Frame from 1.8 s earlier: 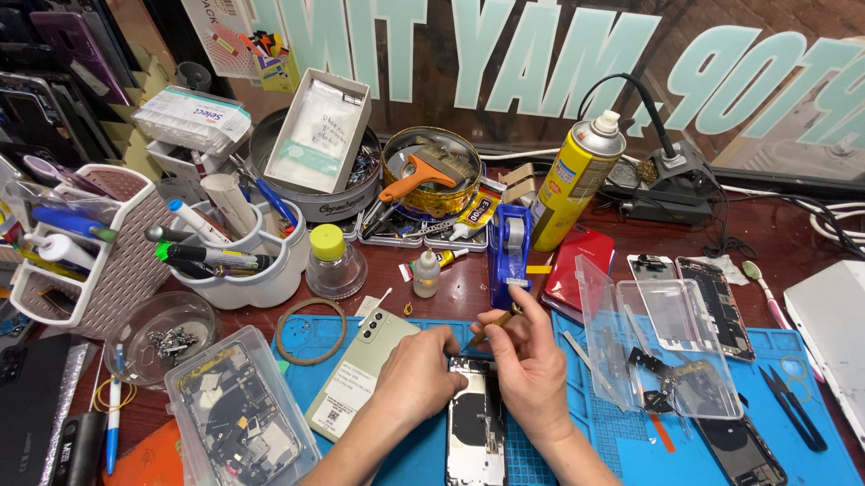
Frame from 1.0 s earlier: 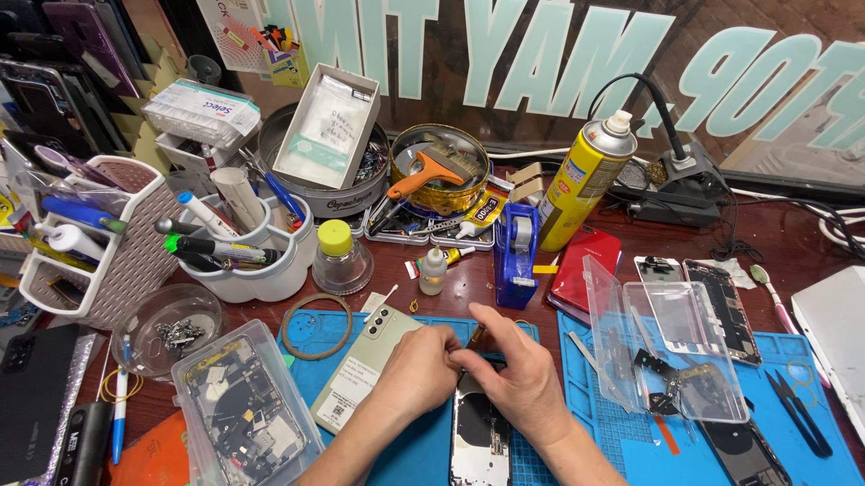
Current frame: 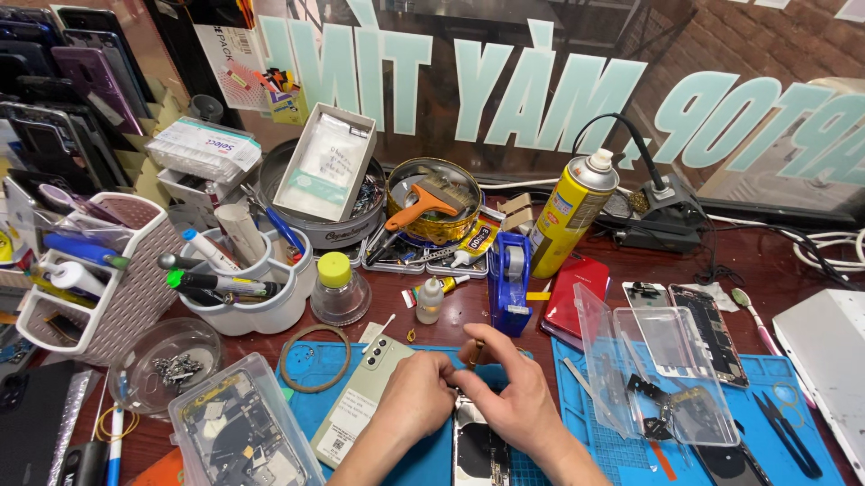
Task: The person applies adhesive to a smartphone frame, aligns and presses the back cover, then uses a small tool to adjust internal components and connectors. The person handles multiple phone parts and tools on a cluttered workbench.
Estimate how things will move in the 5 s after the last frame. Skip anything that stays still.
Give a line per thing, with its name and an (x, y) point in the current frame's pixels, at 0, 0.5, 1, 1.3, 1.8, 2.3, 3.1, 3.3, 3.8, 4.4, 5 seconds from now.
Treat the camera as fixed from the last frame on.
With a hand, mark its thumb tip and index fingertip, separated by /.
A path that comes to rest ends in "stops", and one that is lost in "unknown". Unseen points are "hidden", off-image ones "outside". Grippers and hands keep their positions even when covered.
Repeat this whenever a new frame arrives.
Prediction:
small brass-colored precision screwdriver: (474, 355) (468, 354) (474, 352) (497, 346) (510, 340) (500, 349) (486, 357) (471, 372) (475, 362) (475, 355) (490, 355)
left hand: (446, 392)/(448, 386) (443, 384)/(450, 387) (442, 373)/(448, 371) (434, 360)/(444, 356) (448, 365)/(446, 366) (434, 360)/(438, 351) (443, 392)/(447, 389) (452, 391)/(446, 389) (444, 394)/(440, 390) (444, 396)/(444, 379) (439, 386)/(446, 373)
right hand: (466, 374)/(469, 330) (460, 372)/(462, 328) (470, 372)/(468, 324) (497, 357)/(507, 310) (505, 346)/(525, 302) (495, 362)/(506, 312) (479, 373)/(489, 326) (462, 382)/(469, 339) (462, 378)/(469, 337) (463, 369)/(466, 330) (495, 350)/(501, 313)

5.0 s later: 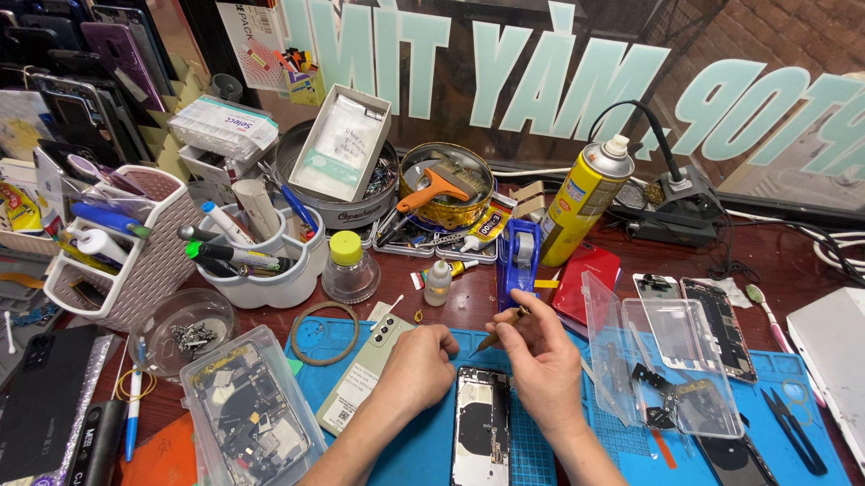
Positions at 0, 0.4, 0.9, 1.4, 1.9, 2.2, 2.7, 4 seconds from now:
left hand: (445, 362)/(453, 350) (451, 335)/(451, 331) (441, 343)/(460, 336) (453, 373)/(464, 360) (452, 370)/(462, 361) (449, 367)/(459, 360) (456, 369)/(455, 360) (451, 368)/(460, 352)
right hand: (502, 328)/(510, 293) (515, 323)/(528, 288) (512, 327)/(522, 291) (503, 338)/(509, 300) (491, 345)/(497, 307) (467, 365)/(471, 326) (470, 351)/(479, 334) (470, 355)/(467, 337)

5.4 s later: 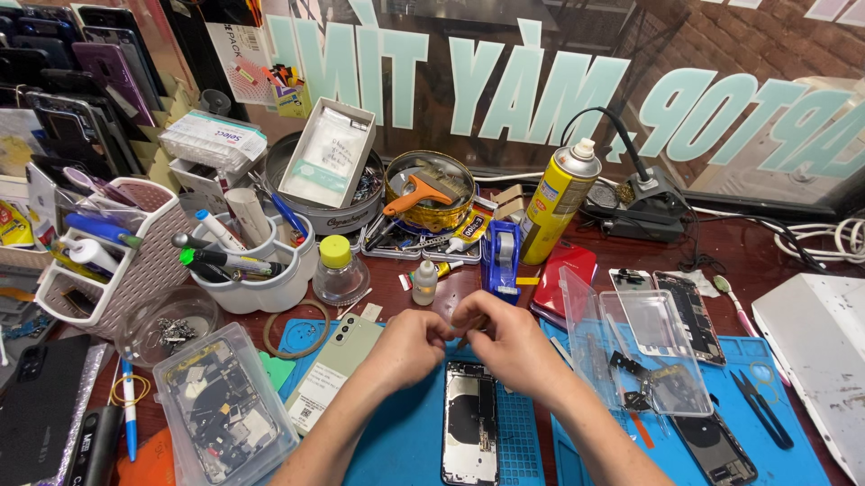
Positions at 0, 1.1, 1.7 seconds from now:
left hand: (438, 353)/(448, 339) (427, 335)/(427, 336) (425, 350)/(436, 344)

